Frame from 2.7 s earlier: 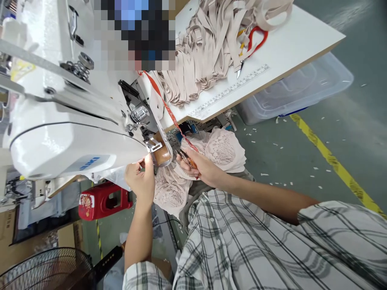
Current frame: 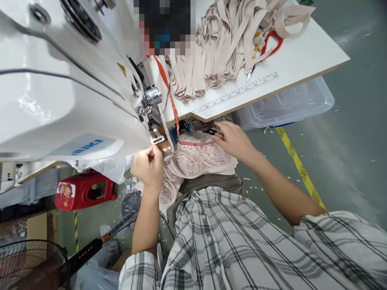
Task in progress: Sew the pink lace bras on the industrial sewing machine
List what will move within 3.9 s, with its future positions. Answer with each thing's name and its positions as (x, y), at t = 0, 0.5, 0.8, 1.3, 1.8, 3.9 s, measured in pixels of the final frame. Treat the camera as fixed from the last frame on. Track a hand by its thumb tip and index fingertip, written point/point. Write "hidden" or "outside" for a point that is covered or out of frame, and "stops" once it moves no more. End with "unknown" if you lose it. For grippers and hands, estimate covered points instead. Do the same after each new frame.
pink lace bra: (168, 190) (168, 190) (168, 190) (168, 190) (168, 190) (164, 166)
left hand: (152, 147)/(156, 153) (153, 144)/(155, 153) (154, 143)/(154, 149) (157, 144)/(152, 149) (164, 182)/(166, 173) (145, 151)/(142, 151)
right hand: (211, 136)/(211, 129) (217, 144)/(217, 134) (203, 142)/(199, 137) (162, 141)/(153, 142) (194, 127)/(190, 122) (154, 148)/(168, 148)

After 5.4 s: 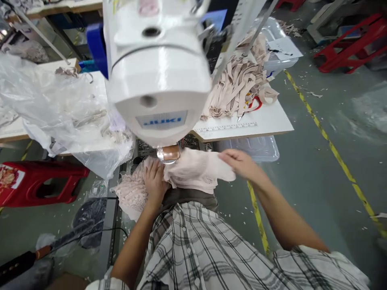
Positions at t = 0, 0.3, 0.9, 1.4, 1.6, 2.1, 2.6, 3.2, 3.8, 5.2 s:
pink lace bra: (193, 169) (197, 177) (192, 173) (201, 160) stops
pink lace bra: (133, 193) (133, 193) (134, 193) (198, 206) (221, 203) (231, 205) (226, 182) (184, 162) (177, 158) (199, 170)
left hand: (164, 175)/(168, 165) (184, 192)/(188, 177) (143, 208)/(143, 218) (170, 183)/(174, 191) (185, 184)/(180, 191) (189, 189)/(176, 196) (190, 180)/(175, 190) (167, 155)/(157, 168) (155, 149)/(149, 157) (200, 200)/(191, 193)
right hand: (217, 157)/(224, 166) (212, 165)/(217, 153) (173, 190)/(175, 163) (190, 224)/(201, 215) (205, 184)/(209, 177) (204, 41)/(210, 37) (192, 170)/(184, 154) (179, 154)/(179, 150) (173, 146)/(174, 137) (197, 193)/(195, 198)

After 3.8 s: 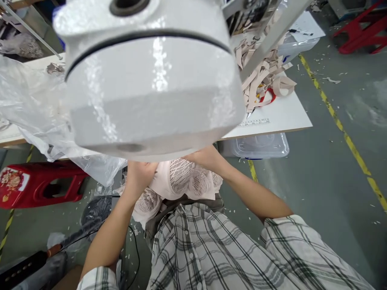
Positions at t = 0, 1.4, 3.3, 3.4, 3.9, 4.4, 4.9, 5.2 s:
pink lace bra: (181, 177) (205, 198) hidden hidden (177, 168) (178, 168) (206, 213) (187, 192)
left hand: (156, 158)/(149, 169) (208, 217)/(197, 207) unknown
right hand: (176, 154)/(176, 143) (205, 210)/(202, 215) unknown

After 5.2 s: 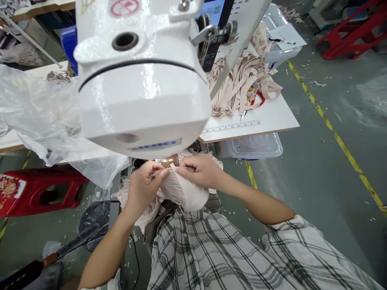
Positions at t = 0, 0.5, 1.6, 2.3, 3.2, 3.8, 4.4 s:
pink lace bra: (183, 189) (173, 174) (186, 170) (192, 176) (210, 182) stops
pink lace bra: (142, 211) (142, 211) (142, 211) (142, 211) (183, 227) (184, 184) (178, 175)
left hand: (167, 170)/(163, 174) (153, 158)/(149, 164) (177, 183)/(177, 170) (187, 191)/(185, 177) (160, 197)/(159, 201) (175, 171)/(167, 182) (154, 161)/(150, 166)
right hand: (176, 169)/(190, 176) (169, 156)/(182, 159) (196, 162)/(196, 166) (202, 166)/(206, 152) (182, 247)/(189, 234) (181, 167)/(197, 173) unknown

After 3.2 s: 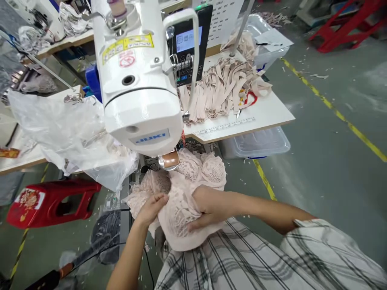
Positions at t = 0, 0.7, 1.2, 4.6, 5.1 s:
pink lace bra: (184, 213) (183, 177) (180, 175) (178, 171) (193, 165)
left hand: (165, 194)/(165, 200) (175, 168)/(169, 178) (157, 162)/(154, 167) unknown
right hand: (186, 233)/(193, 225) (181, 164)/(196, 170) unknown

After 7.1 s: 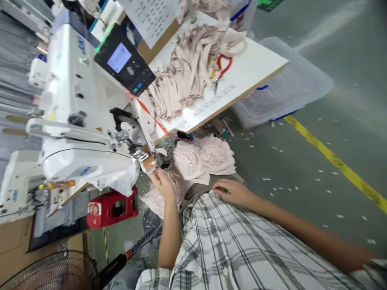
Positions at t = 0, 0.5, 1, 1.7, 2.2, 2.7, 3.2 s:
metal bobbin case: hidden hidden (154, 184) (161, 190) (146, 138) hidden hidden
left hand: (158, 168)/(147, 162) (150, 170)/(149, 167) (157, 186)/(158, 188) (166, 194)/(164, 187) (35, 190)/(39, 187) outside/(3, 115) outside
right hand: (213, 190)/(212, 191) (203, 192)/(204, 196) (178, 187)/(179, 189) (158, 191)/(162, 190) (142, 142)/(147, 136) outside/(7, 107) (8, 116)/(36, 118)

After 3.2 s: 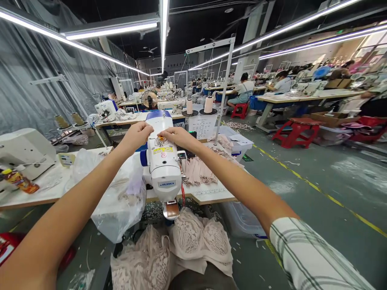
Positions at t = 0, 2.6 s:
right hand: (160, 133)/(159, 139) (158, 141)/(163, 140)

